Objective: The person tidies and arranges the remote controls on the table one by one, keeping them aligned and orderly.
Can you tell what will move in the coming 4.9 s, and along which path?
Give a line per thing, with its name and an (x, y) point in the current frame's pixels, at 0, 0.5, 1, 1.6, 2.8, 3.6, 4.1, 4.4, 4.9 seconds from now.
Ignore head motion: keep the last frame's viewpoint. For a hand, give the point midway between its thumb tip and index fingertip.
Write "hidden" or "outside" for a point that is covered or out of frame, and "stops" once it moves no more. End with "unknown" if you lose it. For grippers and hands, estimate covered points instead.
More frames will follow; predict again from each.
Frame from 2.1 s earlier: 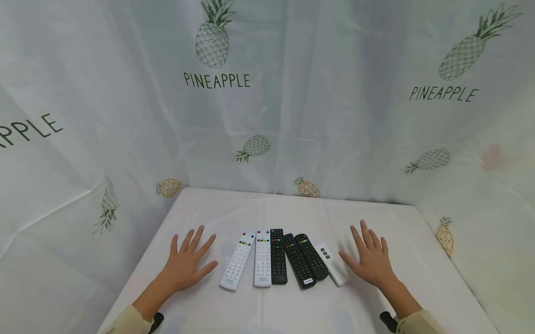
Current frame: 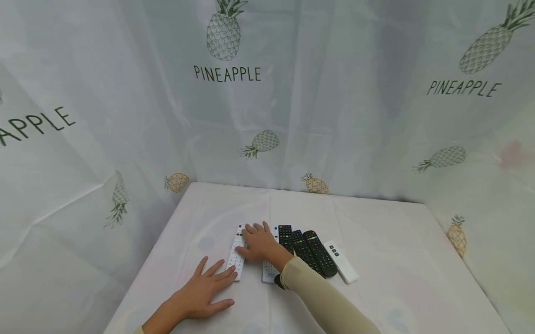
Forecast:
white remote control with colored buttons: hidden (233, 250) (229, 247) (224, 242) (222, 237) stops

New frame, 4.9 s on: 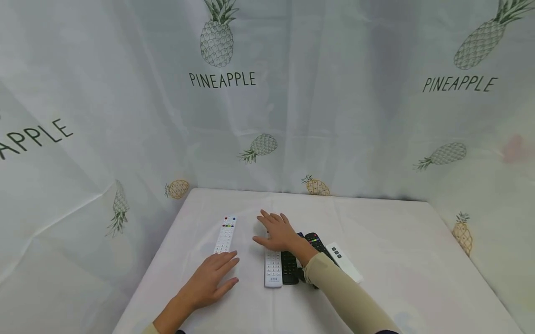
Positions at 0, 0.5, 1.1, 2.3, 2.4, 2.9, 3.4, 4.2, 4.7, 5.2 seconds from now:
white remote control with colored buttons: (273, 259) (273, 259) (273, 259) (272, 258) (272, 258) (272, 258) (272, 258) (266, 255) (264, 252) (260, 252)
left hand: (239, 275) (252, 299) (268, 304) (273, 300) (275, 299) (279, 297) (279, 298) (275, 293) (272, 287) (268, 287)
right hand: (255, 230) (267, 233) (270, 241) (269, 246) (269, 246) (270, 246) (269, 247) (261, 244) (257, 241) (254, 240)

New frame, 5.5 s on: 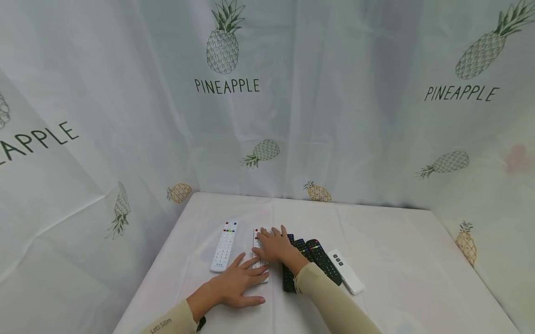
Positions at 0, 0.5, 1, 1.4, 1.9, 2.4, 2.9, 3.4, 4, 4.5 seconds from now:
white remote control with colored buttons: (260, 255) (257, 253) (253, 252) (252, 251) (251, 250) (250, 250) (250, 250) (250, 250) (248, 249) hidden
left hand: (268, 292) (263, 289) (260, 287) stops

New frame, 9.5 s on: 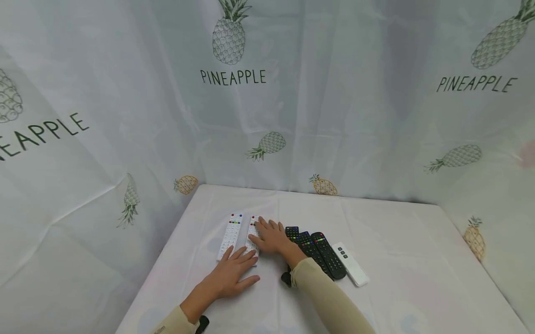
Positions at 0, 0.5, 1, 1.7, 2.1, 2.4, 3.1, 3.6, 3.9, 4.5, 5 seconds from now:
black rectangular remote control: (294, 253) (294, 253) (294, 253) (294, 253) (294, 254) (293, 253) (289, 252) (285, 250) (284, 249) (280, 246) (279, 245)
left hand: (259, 272) (259, 276) (272, 282) (300, 303) (302, 296) unknown

